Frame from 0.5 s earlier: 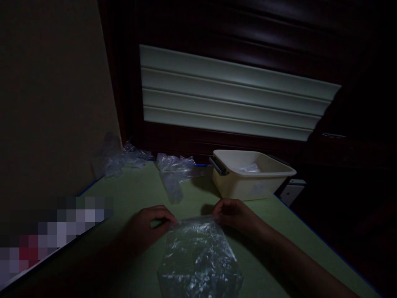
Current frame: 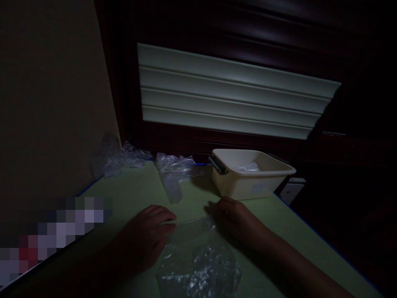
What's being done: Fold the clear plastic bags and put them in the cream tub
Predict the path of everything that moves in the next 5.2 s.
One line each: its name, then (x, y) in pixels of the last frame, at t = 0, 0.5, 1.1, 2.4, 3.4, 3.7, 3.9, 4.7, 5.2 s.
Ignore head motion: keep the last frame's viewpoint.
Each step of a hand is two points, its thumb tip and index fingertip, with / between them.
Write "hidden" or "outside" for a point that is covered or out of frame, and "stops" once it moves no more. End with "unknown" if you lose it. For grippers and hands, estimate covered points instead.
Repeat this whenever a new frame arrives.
clear plastic bag: (198, 258) (199, 261) (196, 259) (196, 255) (185, 256) (193, 257) (195, 257) (194, 257) (193, 247)
left hand: (161, 231)/(177, 234) (165, 237)/(169, 249) (169, 232)/(179, 225) (167, 230)/(173, 236) (157, 257)/(173, 261) (155, 264)/(168, 270) (160, 261)/(168, 267) (170, 244)/(180, 216) (174, 238)/(177, 223)
right hand: (218, 213)/(213, 220) (210, 226)/(203, 231) (210, 221)/(213, 222) (212, 229)/(214, 226) (201, 282)/(185, 249) (211, 240)/(206, 240) (215, 231)/(213, 232) (213, 245)/(214, 231) (210, 230)/(216, 227)

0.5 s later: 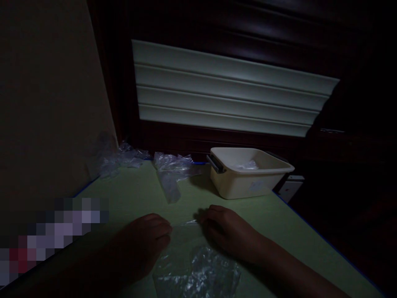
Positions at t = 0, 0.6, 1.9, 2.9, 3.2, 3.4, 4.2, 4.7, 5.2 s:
clear plastic bag: (197, 261) (193, 258) (193, 255) (182, 256) (190, 257) (193, 257) (192, 257) (190, 247) (188, 239)
left hand: (162, 237)/(166, 249) (167, 232)/(176, 224) (164, 230)/(170, 235) (154, 258)/(169, 261) (151, 265)/(165, 270) (156, 261)/(164, 268) (168, 244)/(177, 216) (171, 238)/(174, 222) (173, 232)/(169, 232)
right hand: (207, 226)/(200, 231) (208, 221)/(211, 222) (209, 228)/(212, 225) (198, 282)/(183, 249) (208, 240)/(204, 240) (212, 231)/(210, 232) (211, 245)/(212, 231) (207, 229)/(214, 226) (205, 238)/(209, 220)

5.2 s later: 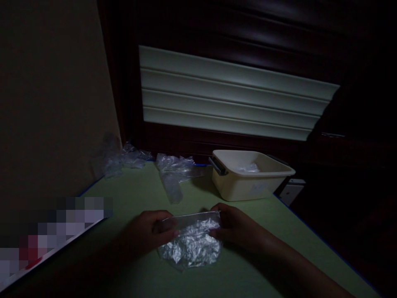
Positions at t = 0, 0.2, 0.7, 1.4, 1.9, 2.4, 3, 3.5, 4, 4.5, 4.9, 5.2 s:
clear plastic bag: (191, 240) (191, 239) (194, 239) (190, 241) (178, 242) (190, 242) (193, 230) (189, 234) (187, 236) (188, 226) stops
left hand: (176, 233)/(172, 232) (173, 236)/(170, 236) (167, 232)/(174, 238) (168, 232)/(169, 240) (148, 265)/(176, 252) (149, 263)/(170, 257) (155, 274)/(170, 273) (162, 264)/(182, 265) (165, 266)/(186, 265) (178, 242)/(186, 247) (177, 238)/(186, 234) (176, 234)/(186, 223)
right hand: (208, 238)/(211, 221) (208, 236)/(213, 223) (217, 235)/(210, 233) (194, 275)/(181, 256) outside/(181, 238) (207, 297)/(205, 239) (192, 263)/(188, 258) (207, 242)/(196, 248) (198, 250)/(192, 252) (205, 242)/(194, 246) (195, 242)/(196, 250) (195, 240)/(194, 237)

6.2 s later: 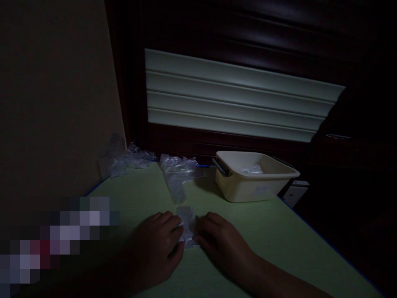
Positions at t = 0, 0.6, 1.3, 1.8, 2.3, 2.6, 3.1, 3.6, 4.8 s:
clear plastic bag: (187, 226) (186, 225) (191, 227) (192, 233) (186, 238) (188, 246) (188, 248) (192, 251) (193, 234)
left hand: (179, 239)/(185, 238) (176, 245)/(184, 239) (177, 236)/(189, 237) (176, 233)/(186, 229) (174, 234)/(185, 220) (175, 237)/(189, 223) (179, 244)/(182, 256) (183, 248)/(190, 260) unknown
right hand: (198, 238)/(194, 239) (201, 244)/(186, 235) (201, 238)/(195, 238) (199, 236)/(193, 236) (197, 237)/(190, 239) (198, 238)/(188, 243) (198, 244)/(198, 249) (199, 241)/(193, 244) (201, 224)/(200, 231)

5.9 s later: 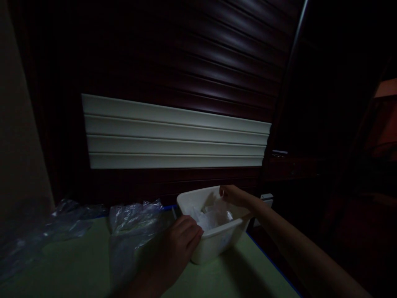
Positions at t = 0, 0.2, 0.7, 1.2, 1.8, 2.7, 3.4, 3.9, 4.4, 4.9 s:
clear plastic glove-shaped bag: (127, 252) (127, 252) (127, 252) (127, 252) (126, 261) outside outside outside outside (126, 295)
left hand: (202, 229)/(205, 239) (201, 230)/(205, 239) (202, 232)/(206, 238) (145, 269)/(158, 258) outside/(109, 285) unknown
right hand: (216, 197)/(215, 193) (218, 196)/(217, 192) (218, 203)/(217, 198) (180, 212)/(174, 210) (116, 288)/(123, 275) outside outside outside (152, 252)/(157, 255) (160, 243)/(157, 245)

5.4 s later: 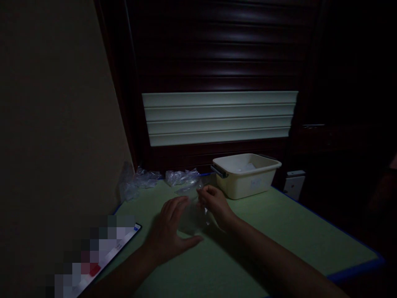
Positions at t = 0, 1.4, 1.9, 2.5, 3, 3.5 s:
clear plastic glove-shaped bag: (195, 212) (185, 215) (184, 210) (188, 220) (193, 231) (197, 236)
right hand: (196, 187)/(204, 197) (201, 197)/(197, 198) (200, 198)/(199, 195) (204, 192)/(207, 196) (201, 198)/(195, 187) (199, 221)/(196, 206)

